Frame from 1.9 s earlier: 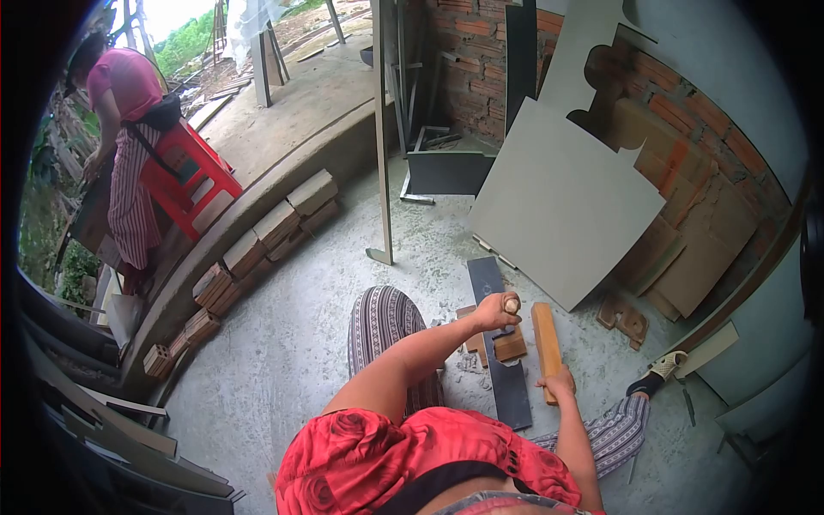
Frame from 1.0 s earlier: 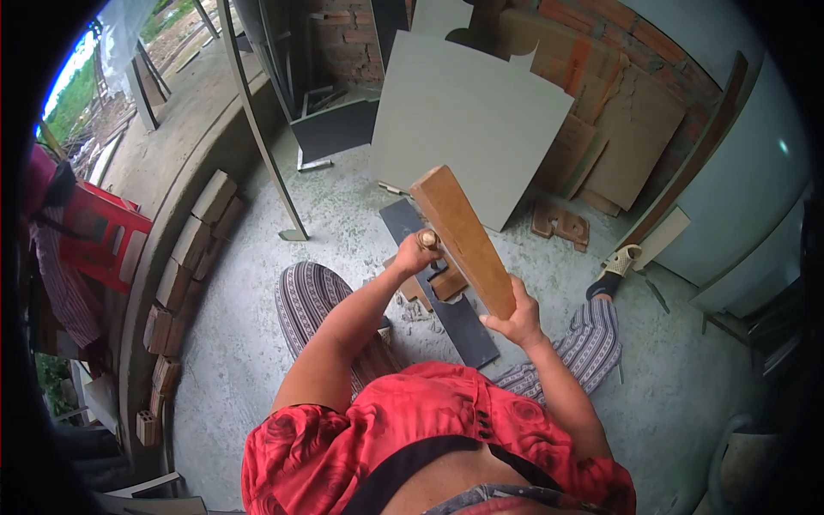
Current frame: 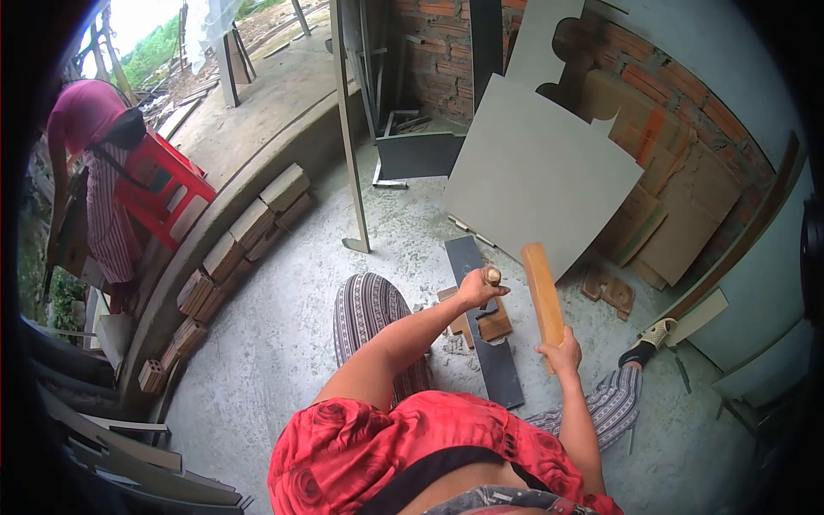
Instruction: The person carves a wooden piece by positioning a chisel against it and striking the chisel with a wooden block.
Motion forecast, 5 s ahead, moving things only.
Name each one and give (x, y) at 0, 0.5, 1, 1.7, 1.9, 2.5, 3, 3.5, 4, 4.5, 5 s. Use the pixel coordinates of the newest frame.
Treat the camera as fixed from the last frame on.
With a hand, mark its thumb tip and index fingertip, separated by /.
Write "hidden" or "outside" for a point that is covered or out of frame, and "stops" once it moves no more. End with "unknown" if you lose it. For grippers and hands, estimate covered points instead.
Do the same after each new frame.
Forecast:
wooden-handled chisel: (489, 286) (477, 275) (491, 297) (507, 302) (512, 303) (505, 308) (503, 309) (496, 309) (503, 302) (501, 306) (509, 298)
long wooden striking block: (546, 304) (542, 329) stops
left hand: (507, 291)/(496, 284) (480, 230)/(482, 244) (486, 246)/(485, 254) (491, 239)/(512, 262) (490, 234)/(518, 255) (496, 253)/(499, 265) (500, 253)/(505, 262) (487, 248)/(495, 263) (496, 253)/(495, 260) (486, 250)/(490, 264) (489, 242)/(495, 258)
right hand: (539, 349)/(557, 334) (537, 372)/(558, 353) (516, 322)/(505, 321) (513, 339)/(511, 346) (514, 336)/(512, 343) (509, 330)/(507, 342) (510, 330)/(502, 342) (504, 330)/(498, 342) (509, 326)/(505, 338) (508, 328)/(503, 337) (520, 325)/(519, 331)

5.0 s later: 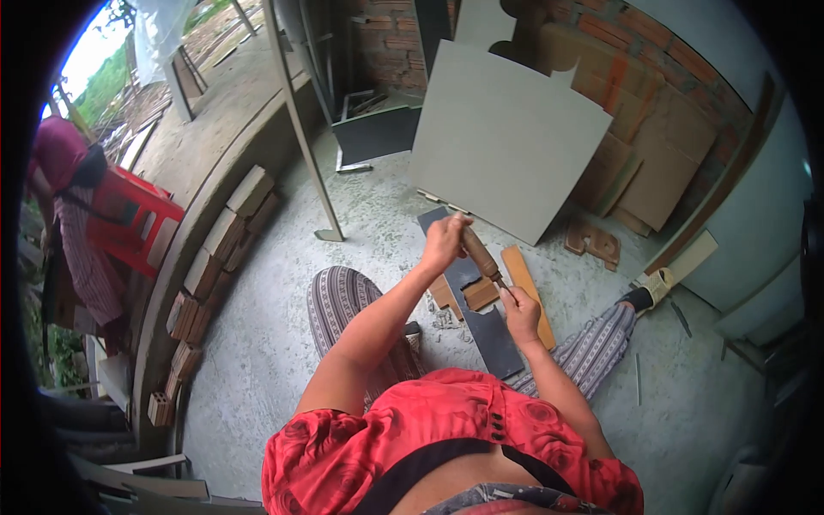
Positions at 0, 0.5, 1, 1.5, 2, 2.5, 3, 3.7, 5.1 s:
wooden-handled chisel: (488, 265) (503, 268) (494, 274) (490, 273) (487, 274) (485, 274) (487, 276) (480, 272) (466, 250)
left hand: (457, 211)/(467, 226) (472, 226)/(483, 220) (476, 227)/(476, 232) (466, 220)/(462, 234) (468, 231)/(461, 234) (463, 225)/(454, 234) (474, 227)/(474, 241) (467, 220)/(463, 238) (474, 248)/(471, 240)
right hand: (504, 291)/(504, 297) (510, 291)/(507, 303) (504, 295)/(499, 308) (502, 296)/(495, 305) (499, 296)/(493, 306) (499, 296)/(493, 305) (498, 295)/(492, 305) (491, 295)/(486, 304) (533, 330)/(553, 316)

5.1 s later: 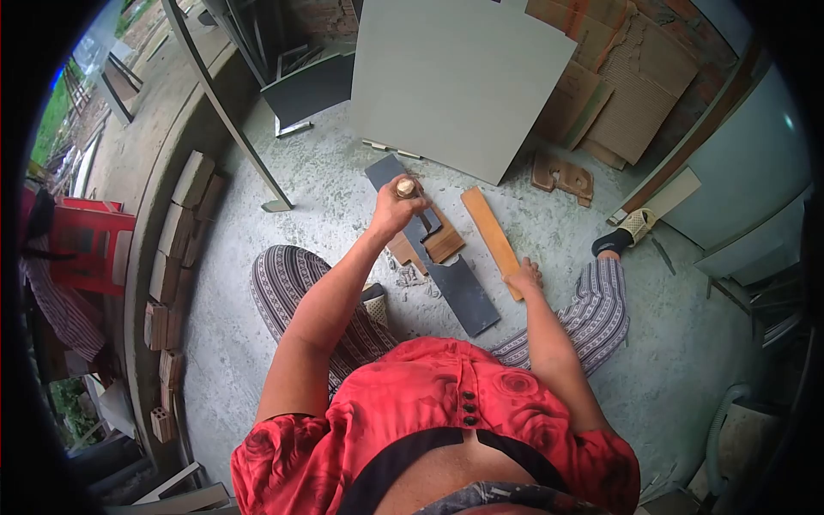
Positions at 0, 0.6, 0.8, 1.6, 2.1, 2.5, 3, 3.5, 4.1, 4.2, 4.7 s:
wooden-handled chisel: (415, 203) (414, 207) (412, 210) (415, 212) (416, 212) (421, 216) (399, 199) (360, 187) (329, 172) (331, 173) (324, 181)
long wooden striking block: (494, 241) (495, 238) (494, 235) (448, 217) (447, 212) (450, 224) (493, 223) (494, 243) (501, 242) stops
left hand: (424, 201)/(419, 191) (424, 211)/(419, 197) (424, 213)/(419, 200) (427, 218)/(427, 206) (429, 219)/(427, 206) (431, 222)/(430, 210) (422, 187)/(409, 185) (330, 135)/(343, 146) (303, 131)/(299, 133) (303, 131)/(301, 134) (294, 135)/(296, 141)
right hand: (505, 279)/(526, 261) (505, 286)/(521, 261) (501, 279)/(511, 264) (481, 283)/(497, 244) (481, 284)/(497, 244) (484, 285)/(500, 249) (493, 267)/(513, 253) (502, 266)/(518, 243) (454, 302)/(473, 264) (452, 302)/(475, 263) (449, 290)/(458, 282)

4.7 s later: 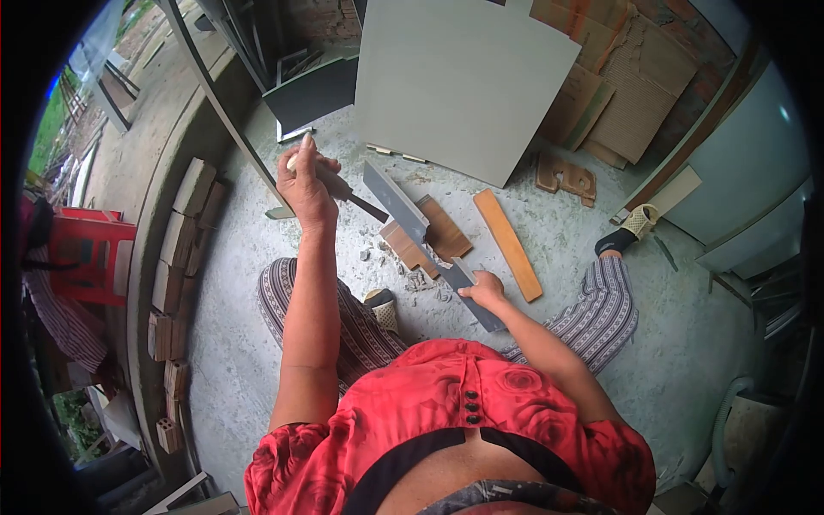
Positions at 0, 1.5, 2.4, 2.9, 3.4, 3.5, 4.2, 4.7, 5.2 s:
wooden-handled chisel: (339, 188) (329, 195) (377, 200) (410, 203) (411, 202) (411, 204) (417, 210) stops
long wooden striking block: (507, 245) (507, 245) (507, 245) (507, 245) (503, 234) (505, 237) (474, 178) (484, 182) (476, 201)
dark grey notched plank: (431, 252) (439, 238) stops
left hand: (307, 142)/(308, 147) (289, 150)/(297, 157) (361, 157)/(361, 166) (415, 176)/(404, 183) (429, 188)/(413, 190) (430, 195)/(411, 195) (432, 212)/(419, 200) (431, 217)/(421, 207) (432, 219)/(423, 209)
right hand: (459, 293)/(468, 286) (468, 284)/(479, 273) (462, 295)/(460, 258) (475, 266)/(488, 236) (512, 276)/(528, 253) (513, 274)/(526, 255) (480, 255)/(501, 211) (482, 267)/(504, 217) (477, 276)/(499, 227)

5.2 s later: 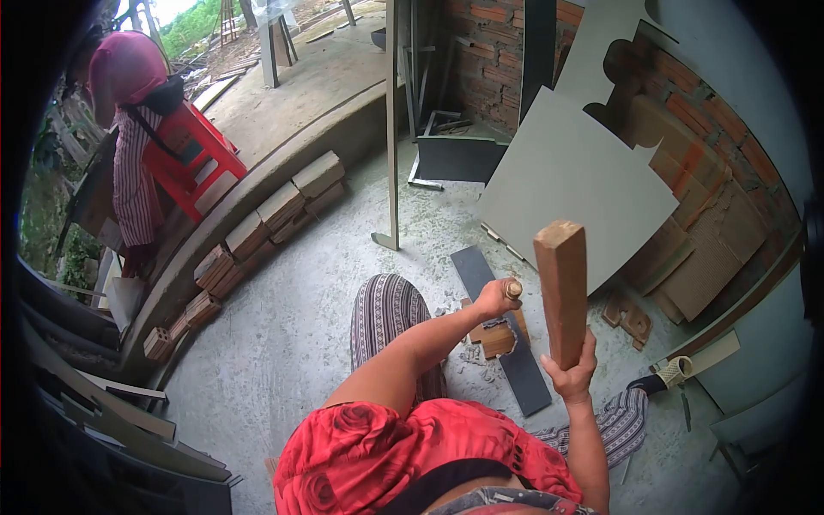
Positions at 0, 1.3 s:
wooden-handled chisel: (509, 297) (509, 315)
long wooden striking block: (564, 303) (558, 355)
left hand: (519, 305)/(515, 294) (514, 324)/(514, 309)
right hand: (544, 357)/(575, 326) (547, 359)/(568, 343)

